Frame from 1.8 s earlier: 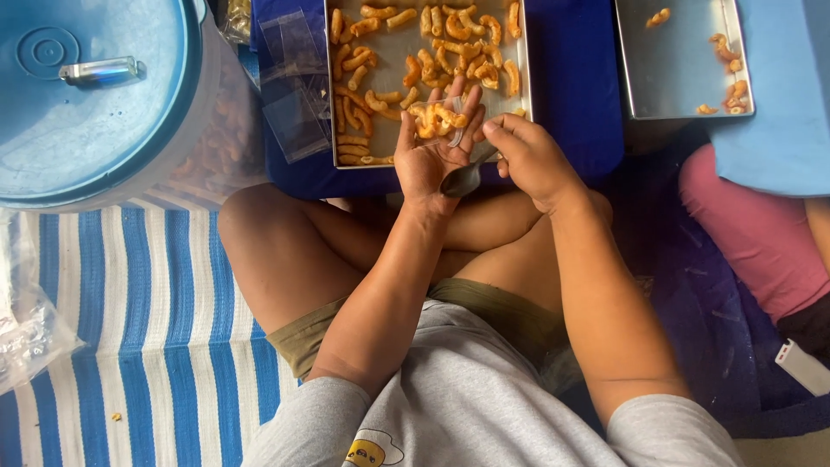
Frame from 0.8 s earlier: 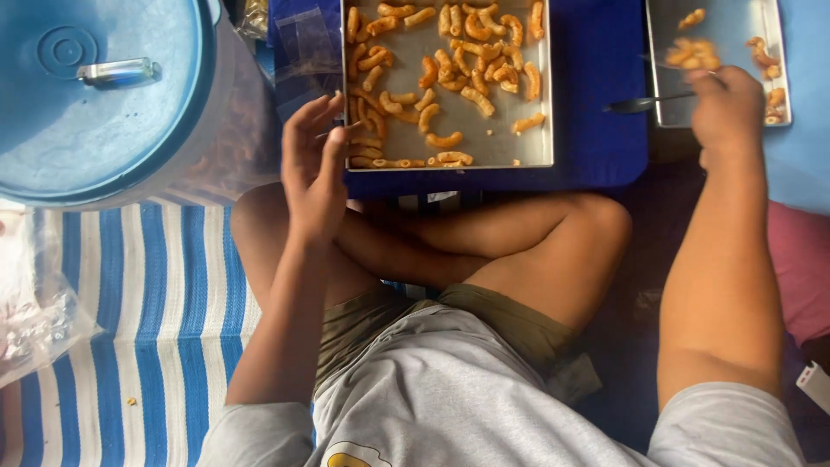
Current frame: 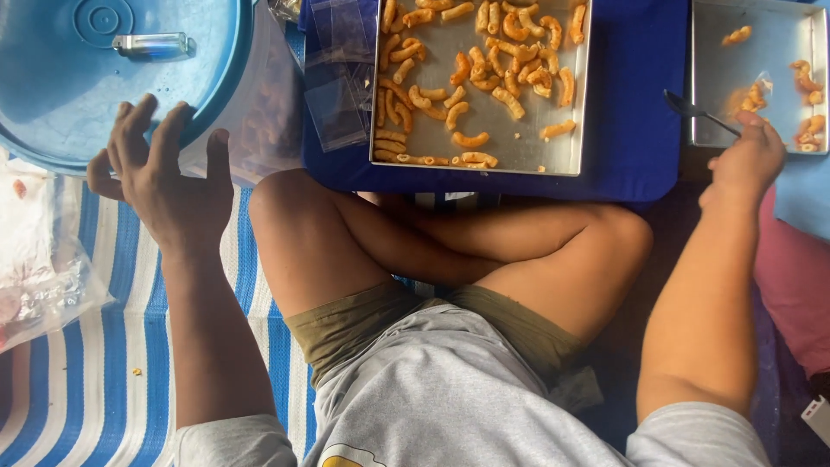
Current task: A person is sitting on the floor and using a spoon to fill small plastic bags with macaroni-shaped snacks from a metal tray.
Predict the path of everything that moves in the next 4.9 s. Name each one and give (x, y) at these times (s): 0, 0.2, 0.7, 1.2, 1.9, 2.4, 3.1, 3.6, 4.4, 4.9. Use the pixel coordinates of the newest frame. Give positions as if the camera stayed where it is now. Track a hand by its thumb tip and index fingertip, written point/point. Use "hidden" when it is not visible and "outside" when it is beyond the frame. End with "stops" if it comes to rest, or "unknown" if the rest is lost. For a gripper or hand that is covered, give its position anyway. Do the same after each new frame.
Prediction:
metal spoon: (703, 114) (666, 103) (598, 127) (591, 120) (605, 142) (596, 159) (595, 165) (582, 168) (587, 164) (590, 164)
round blue lid: (110, 45) (110, 45) (110, 45) (103, 125) (216, 295) (219, 303) stops
clear lighter: (152, 45) (152, 45) (152, 45) (155, 150) (218, 346) stops
green plastic scoop: hidden hidden hidden hidden (231, 75) (231, 75) (232, 81) (166, 79) (213, 48) outside
left hand: (221, 132)/(196, 108) (222, 128)/(204, 106) (215, 157)/(200, 154) (101, 247)/(86, 227) (177, 369)/(174, 370) (65, 72)/(22, 54) (219, 100)/(217, 102) (144, 69)/outside (194, 38)/(184, 70) outside
right hand: (753, 128)/(736, 110) (717, 124)/(704, 105) (653, 145)/(638, 125) (650, 134)/(634, 117) (661, 157)/(648, 138) (652, 168)/(643, 151) (649, 178)/(640, 161) (636, 178)/(626, 163) (639, 177)/(630, 160) (647, 179)/(634, 161)

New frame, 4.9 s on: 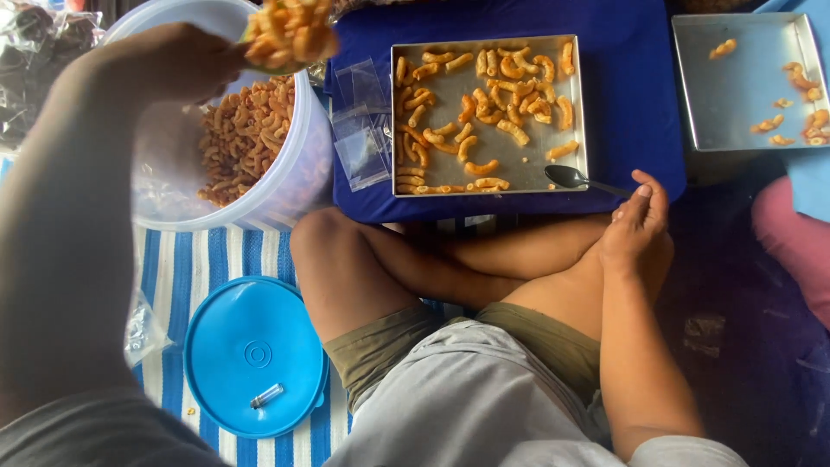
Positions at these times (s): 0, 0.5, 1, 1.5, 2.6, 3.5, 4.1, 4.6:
metal spoon: (587, 183) (585, 181) (585, 188) (583, 195) (585, 188) (579, 182) (572, 183) (562, 184)
green plastic scoop: (259, 58) (402, 78) (154, 82) hidden (212, 105) (423, 86) (193, 151) hidden
left hand: (246, 49)/(233, 87) (389, 90)/(372, 66) (129, 105)/(112, 112) (234, 180)/(234, 180) (204, 101)/(212, 114) (376, 115)/(403, 76) (173, 166)/(171, 165) (235, 174)/(227, 180)
right hand: (647, 190)/(632, 175) (645, 191)/(627, 174) (644, 201)/(629, 187) (639, 204)/(627, 193) (641, 199)/(627, 186) (632, 192)/(618, 178) (625, 191)/(613, 179) (615, 193)/(605, 182)

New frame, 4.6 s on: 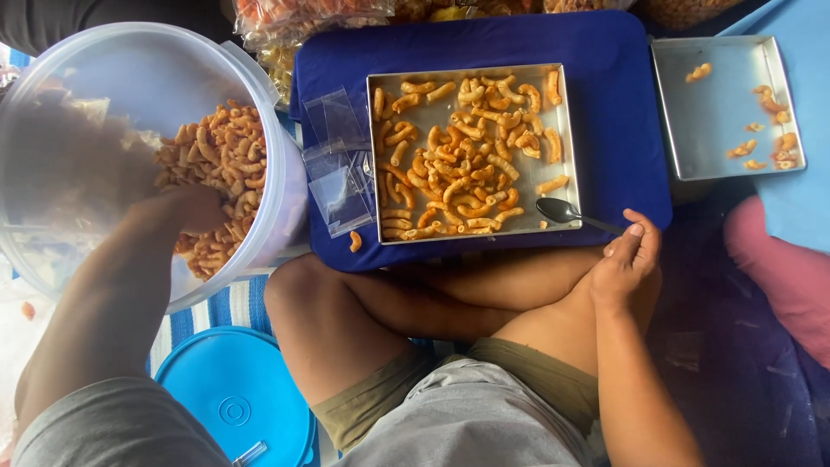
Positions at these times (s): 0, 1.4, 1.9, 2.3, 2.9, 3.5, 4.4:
metal spoon: (580, 218) (599, 233) (593, 228) (586, 225) (566, 217) (572, 212) (587, 222)
green plastic scoop: hidden (329, 115) (447, 128) (165, 127) (113, 153) (154, 134) (246, 91)
left hand: (217, 218)/(207, 223) (318, 133)/(323, 133) (407, 160)/(426, 122) (160, 177)/(154, 159) (186, 177)/(181, 179) (216, 202)/(207, 203) (227, 95)/(236, 112)
right hand: (638, 229)/(624, 215) (656, 250)/(640, 230) (645, 241)/(632, 227) (640, 241)/(626, 224) (621, 227)/(610, 215) (626, 223)/(615, 210) (642, 240)/(627, 222)

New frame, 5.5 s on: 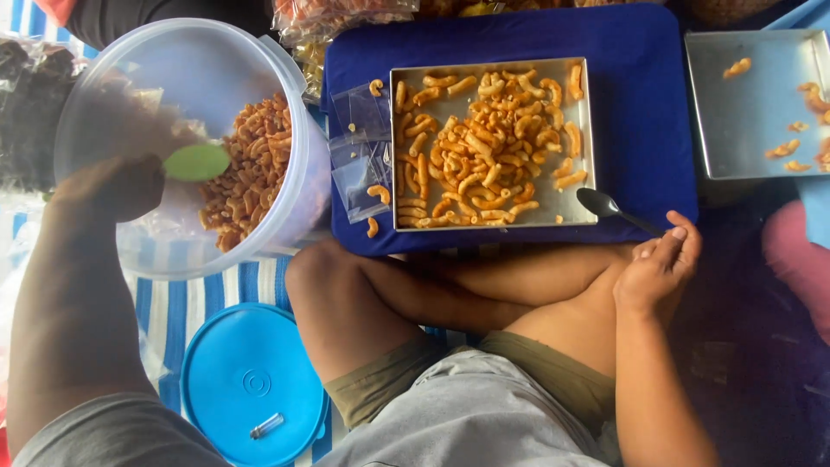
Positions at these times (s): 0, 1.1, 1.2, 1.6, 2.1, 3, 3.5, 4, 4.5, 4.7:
metal spoon: (620, 213) (619, 211) (616, 208) (623, 197) (626, 203) (611, 211) (600, 202) (600, 201) (604, 205) (607, 203)
green plastic scoop: (182, 165) hidden hidden (252, 138) (252, 86) (226, 81) (220, 152) (191, 160) (265, 150) (260, 133)
left hand: (148, 178)/(152, 188) (246, 196)/(246, 197) (248, 193)/(249, 190) (231, 138)/(233, 151) (243, 89)/(235, 118) (202, 116)/(206, 111) (203, 177)/(198, 177) (246, 184)/(250, 190) (240, 165)/(263, 153) (244, 145)/(241, 160)
right hand: (681, 232)/(667, 216) (678, 227)/(664, 214) (676, 224)/(663, 210) (679, 217)/(671, 199) (685, 224)/(673, 204) (667, 232)/(653, 212) (654, 217)/(644, 202) (658, 215)/(647, 200) stops

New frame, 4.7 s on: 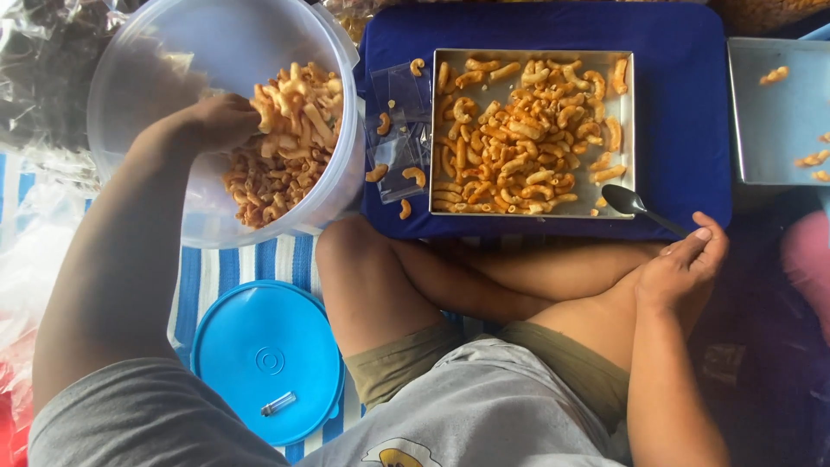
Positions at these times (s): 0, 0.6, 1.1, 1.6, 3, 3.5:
metal spoon: (645, 211) (655, 223) (645, 226) (635, 228) (641, 224) (650, 237)
green plastic scoop: (275, 114) (407, 47) (486, 64) (218, 137) (289, 150) (259, 152)
left hand: (257, 126)/(253, 142) (392, 64)/(371, 67) (444, 77)/(449, 54) (188, 151)/(179, 154) (282, 166)/(291, 162) (254, 148)/(244, 168)
right hand: (705, 235)/(692, 216) (716, 251)/(700, 230) (706, 253)/(688, 231) (698, 255)/(682, 234) (697, 246)/(686, 228) (706, 264)/(694, 243)

